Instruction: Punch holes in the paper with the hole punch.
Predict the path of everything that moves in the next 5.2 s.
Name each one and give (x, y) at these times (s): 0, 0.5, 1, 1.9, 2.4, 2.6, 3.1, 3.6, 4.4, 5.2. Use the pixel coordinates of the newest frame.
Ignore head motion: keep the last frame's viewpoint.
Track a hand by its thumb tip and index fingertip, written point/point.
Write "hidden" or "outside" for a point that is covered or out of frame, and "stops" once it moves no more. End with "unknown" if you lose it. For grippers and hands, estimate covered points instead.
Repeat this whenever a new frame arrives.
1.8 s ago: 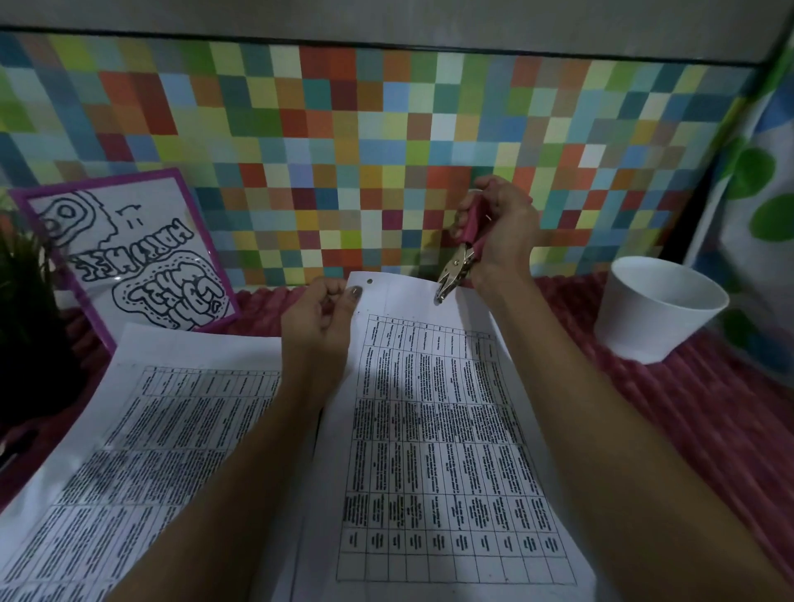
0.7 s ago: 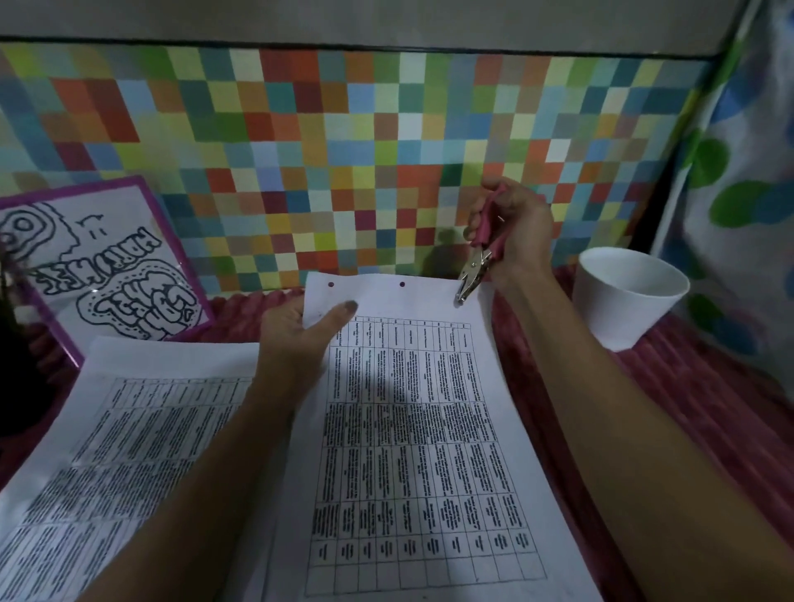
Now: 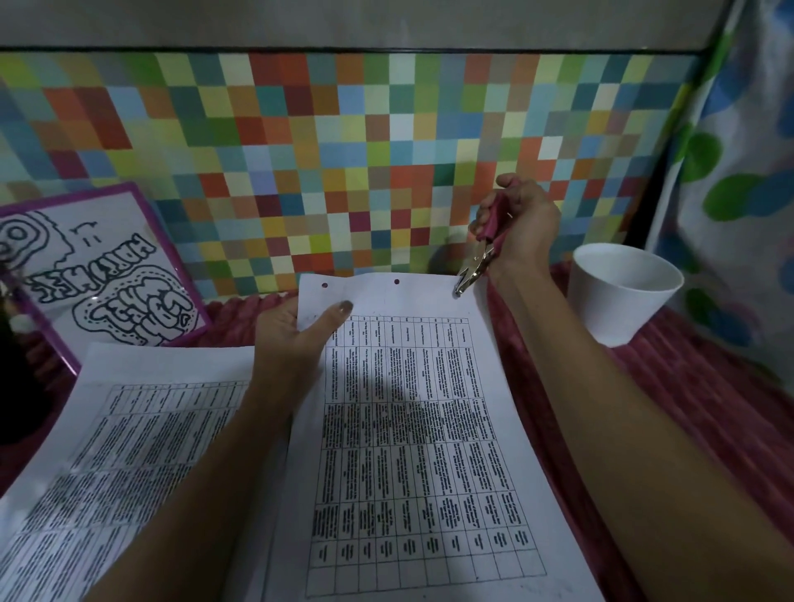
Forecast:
pink-handled hole punch: (481, 251) (489, 247) (491, 250) (483, 221) (478, 222) (475, 223) (466, 217) (458, 198) (453, 209) (477, 218)
printed paper sheet: (407, 423) (406, 420) (406, 422) (457, 403) (449, 413) (435, 409) (433, 418) (449, 401) (445, 413) (455, 421)
left hand: (341, 306)/(345, 303) (339, 304)/(343, 303) (341, 306)/(343, 304) (398, 276)/(366, 214) (448, 267)/(450, 267) (450, 263)/(446, 266) (431, 270)/(430, 272) (429, 248)/(435, 253) (421, 262)/(423, 257) (446, 265)/(444, 262)
right hand: (503, 202)/(493, 186) (512, 200)/(505, 186) (512, 208)/(515, 206) (496, 192)/(478, 150) (491, 198)/(474, 153) (487, 198)/(469, 154) (470, 193)/(454, 140) (461, 168)/(450, 104) (467, 149)/(460, 155) (487, 143)/(485, 152)

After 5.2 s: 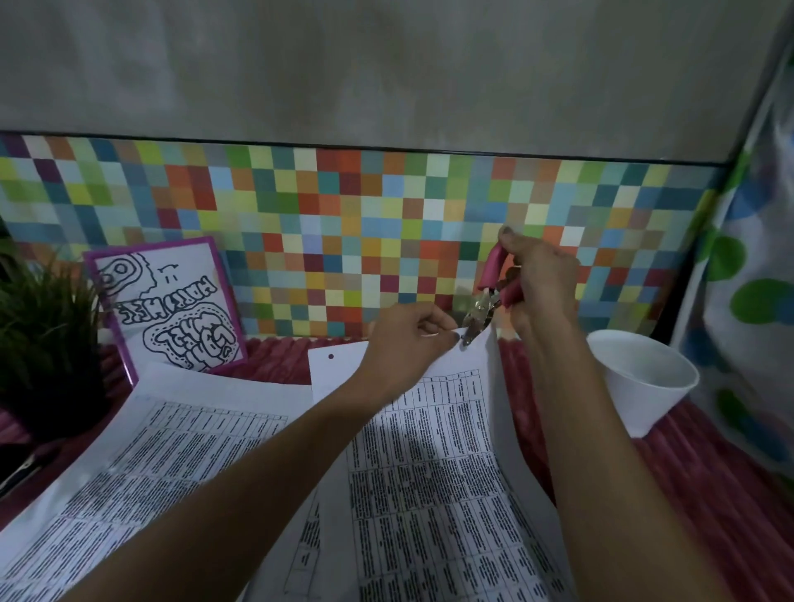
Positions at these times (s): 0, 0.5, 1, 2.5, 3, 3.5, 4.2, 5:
pink-handled hole punch: (488, 295) (503, 279) (482, 316) hidden hidden (401, 307) (390, 353) (407, 296)
printed paper sheet: (427, 482) (408, 474) (375, 454) (160, 507) (186, 499) (143, 495) stops
left hand: (456, 334)/(454, 332) (433, 331)/(428, 322) (409, 307)/(367, 246) outside unknown
right hand: (500, 233)/(498, 240) (472, 246)/(486, 232) (457, 308)/(451, 284) (312, 371)/(301, 372) (275, 388)/(282, 380) (393, 334)/(392, 312) (400, 372)/(391, 364) (388, 277)/(388, 267)

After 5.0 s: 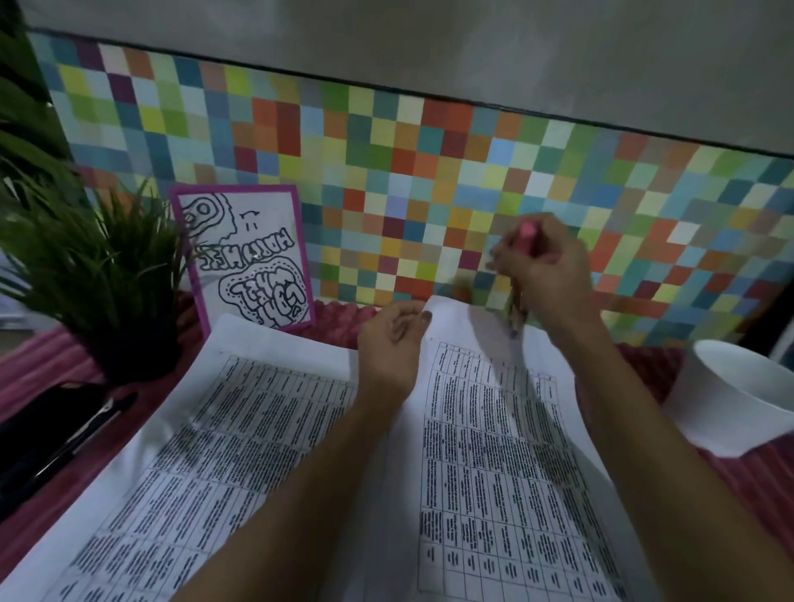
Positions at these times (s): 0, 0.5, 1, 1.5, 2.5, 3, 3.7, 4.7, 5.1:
pink-handled hole punch: (521, 278) (498, 271) (496, 299) (493, 291) (491, 266) (499, 270) (514, 288) (562, 292) (568, 291)
printed paper sheet: (496, 456) (488, 463) (501, 464) (512, 463) (499, 461) (497, 463) (500, 474) (500, 473) (496, 479)
left hand: (426, 315)/(427, 308) (439, 324)/(440, 319) (439, 316)/(444, 328) (465, 326)/(462, 339) (456, 328)/(464, 335) (455, 327)/(453, 347) (448, 324)/(452, 354) (443, 321)/(449, 349) (472, 340)/(474, 342)
right hand: (499, 254)/(507, 243) (522, 210)/(521, 220) (470, 317)/(460, 316) (469, 307)/(463, 314) (514, 198)/(500, 206) (530, 201)/(525, 220) (525, 234)/(521, 219) (587, 234)/(581, 237) (592, 234)/(590, 243)

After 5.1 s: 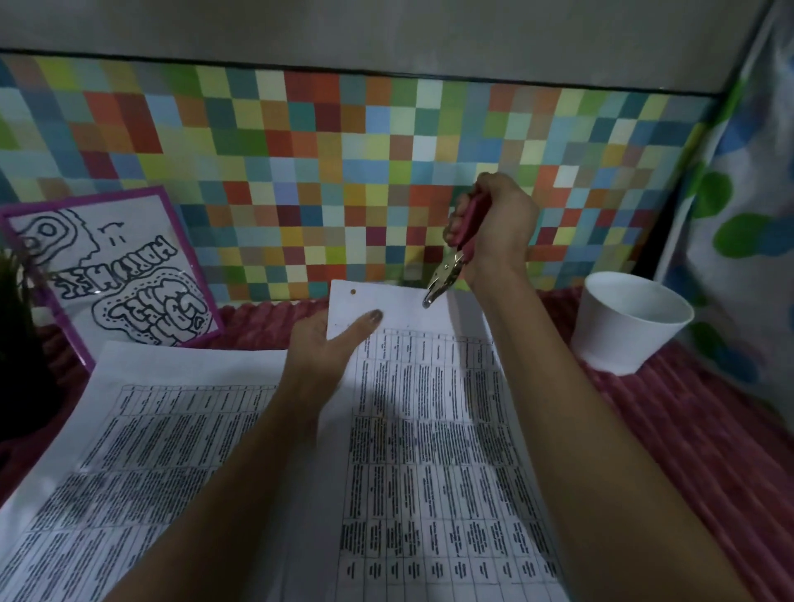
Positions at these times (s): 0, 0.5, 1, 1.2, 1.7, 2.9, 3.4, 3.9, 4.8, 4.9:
pink-handled hole punch: (458, 251) (456, 263) (454, 259) (440, 258) (451, 262) (415, 267) (469, 244) (477, 254) stops
printed paper sheet: (432, 443) (437, 452) (430, 448) (439, 444) (429, 449) (428, 451) (415, 441) (421, 444) stops
left hand: (376, 317)/(381, 318) (383, 316)/(367, 347) (373, 315)/(364, 344) (376, 317)/(370, 344) (374, 318)/(371, 336) (391, 308)/(362, 302) (373, 306)/(350, 304) (382, 310)/(359, 306) (385, 313)/(362, 308) (387, 316)/(364, 307)
right hand: (470, 190)/(465, 200) (459, 224)/(451, 201) (455, 222)/(448, 201) (431, 224)/(425, 201) (451, 218)/(450, 203) (418, 218)/(413, 198) (473, 196)/(472, 174) (488, 202)/(482, 188) (483, 195)/(477, 185) (479, 199)/(473, 189)

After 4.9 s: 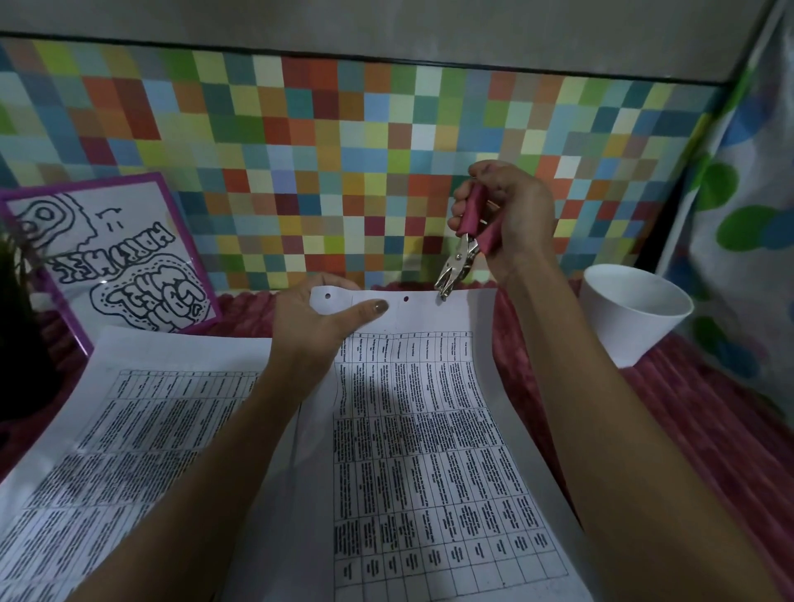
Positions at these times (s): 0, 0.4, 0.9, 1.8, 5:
left hand: (382, 305)/(359, 296) (378, 298)/(354, 295) (378, 300)/(355, 295) (379, 265)/(346, 223) unknown
right hand: (476, 188)/(470, 177) (475, 192)/(467, 182) (488, 184)/(478, 187) (481, 177)/(485, 190) unknown

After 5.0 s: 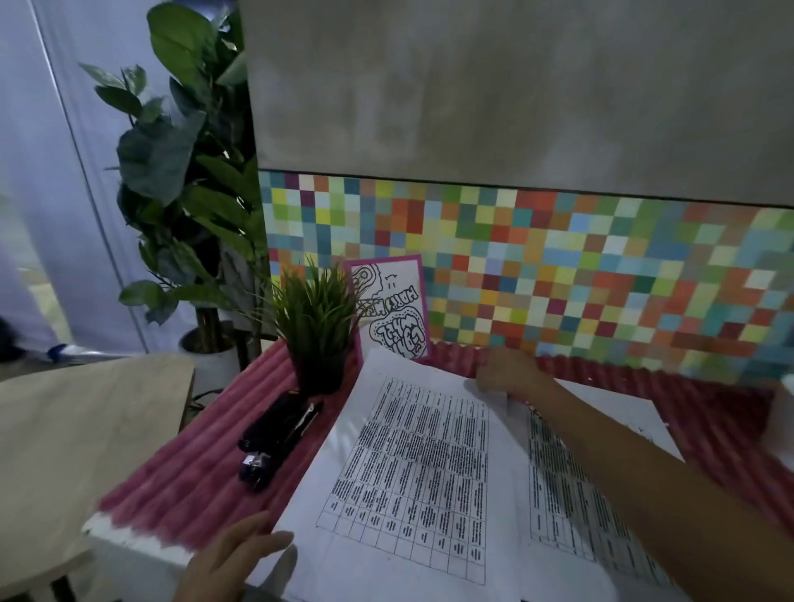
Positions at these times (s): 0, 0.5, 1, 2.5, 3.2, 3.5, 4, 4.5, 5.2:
pink-handled hole punch: hidden hidden hidden (604, 365) (589, 311) (590, 315) (592, 322) stops
printed paper sheet: (583, 478) (583, 478) (583, 478) (585, 488) (596, 481) (596, 481) (597, 482) (598, 483) (601, 492)

